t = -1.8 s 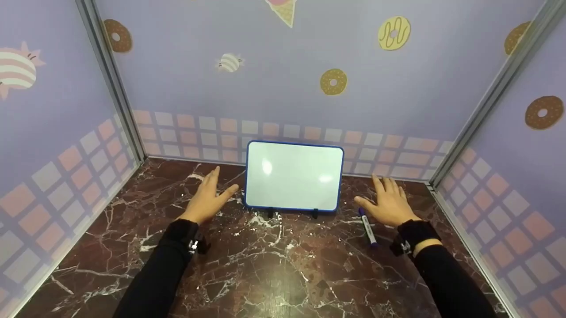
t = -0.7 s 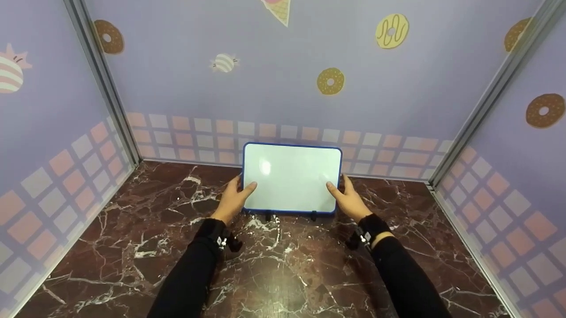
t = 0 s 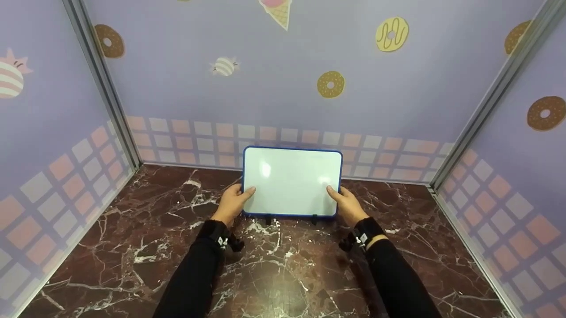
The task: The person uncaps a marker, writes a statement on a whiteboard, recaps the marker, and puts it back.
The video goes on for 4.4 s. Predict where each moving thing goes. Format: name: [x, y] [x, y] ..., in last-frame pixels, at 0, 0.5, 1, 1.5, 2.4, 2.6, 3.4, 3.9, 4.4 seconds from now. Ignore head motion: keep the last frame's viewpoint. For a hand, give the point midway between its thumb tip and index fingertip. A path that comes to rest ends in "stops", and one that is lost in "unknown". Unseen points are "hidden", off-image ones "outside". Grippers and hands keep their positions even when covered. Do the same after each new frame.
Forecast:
blue-framed whiteboard with stand: [292, 182] [292, 182] [291, 182] [292, 182] [299, 191] [300, 194] [302, 203] [304, 208] [305, 209]
left hand: [249, 185] [254, 187] [256, 188] [258, 187] [263, 196] [264, 198] [266, 207] [266, 210] [266, 213]
right hand: [325, 183] [324, 185] [323, 184] [324, 185] [331, 197] [333, 199] [336, 210] [338, 214] [339, 217]

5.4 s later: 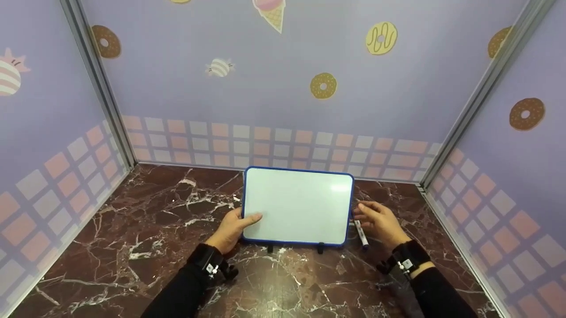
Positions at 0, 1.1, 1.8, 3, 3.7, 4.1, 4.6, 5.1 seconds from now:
white marker pen: [361, 232] [366, 211] [340, 199] [301, 230] [303, 235] stops
blue marker cap: hidden [362, 196] [331, 180] [284, 213] [282, 224] [284, 226] [289, 229] [290, 230]
left hand: [259, 209] [251, 208] [245, 204] [289, 210] [289, 223] [285, 223] stops
right hand: [355, 202] [363, 210] [338, 198] [302, 231] [300, 232] [295, 234] stops

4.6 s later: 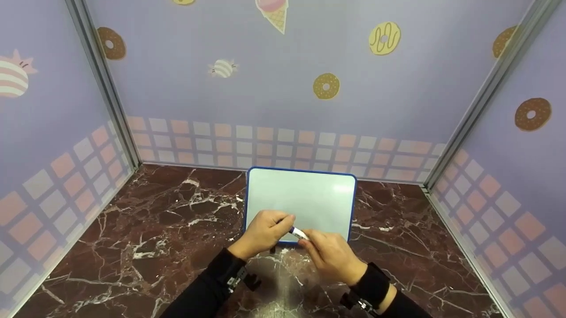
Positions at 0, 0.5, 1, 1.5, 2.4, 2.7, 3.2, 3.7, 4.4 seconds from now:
white marker pen: [304, 236] [306, 237] [308, 240] [330, 240] [328, 237] stops
blue marker cap: [291, 230] [293, 231] [295, 234] [276, 225] [246, 211] [228, 208] [219, 213] [207, 218] [198, 219]
right hand: [297, 236] [299, 238] [300, 243] [321, 244] [320, 240] stops

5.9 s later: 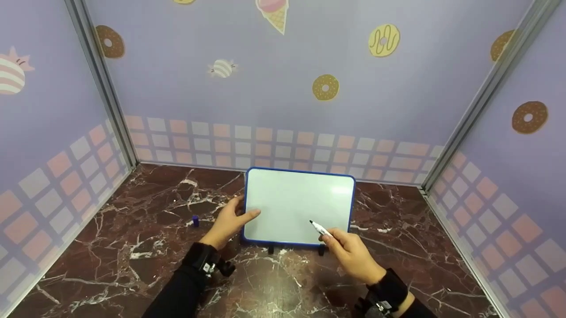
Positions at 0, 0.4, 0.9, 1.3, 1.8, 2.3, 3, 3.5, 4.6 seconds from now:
white marker pen: [325, 233] [326, 232] [326, 231] [319, 225] [303, 215] [296, 211] [279, 210] [273, 207] [270, 207]
left hand: [249, 199] [262, 208] [264, 209] [267, 211] stops
right hand: [318, 236] [318, 235] [317, 231] [311, 226] [296, 215] [288, 209] [274, 208] [268, 203] [265, 205]

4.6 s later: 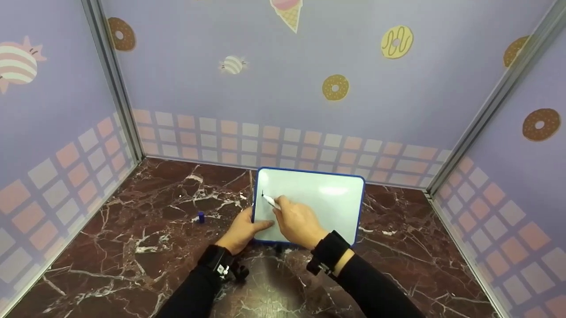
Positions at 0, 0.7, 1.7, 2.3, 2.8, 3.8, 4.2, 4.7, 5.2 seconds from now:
white marker pen: [277, 206] [276, 214] [276, 217] [276, 219] [276, 221] [276, 212] [276, 211] [278, 211] [281, 210]
right hand: [273, 203] [273, 212] [273, 217] [272, 219] [273, 221] [273, 211] [273, 211] [276, 211] [279, 211]

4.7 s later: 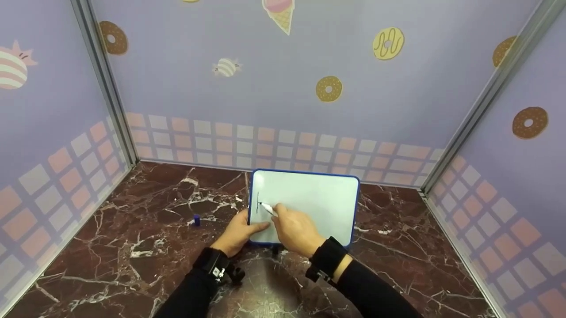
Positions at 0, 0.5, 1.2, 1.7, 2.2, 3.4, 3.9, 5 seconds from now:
white marker pen: [273, 212] [277, 212] [278, 212] [282, 206] [280, 204] [279, 214] [279, 219] [280, 221]

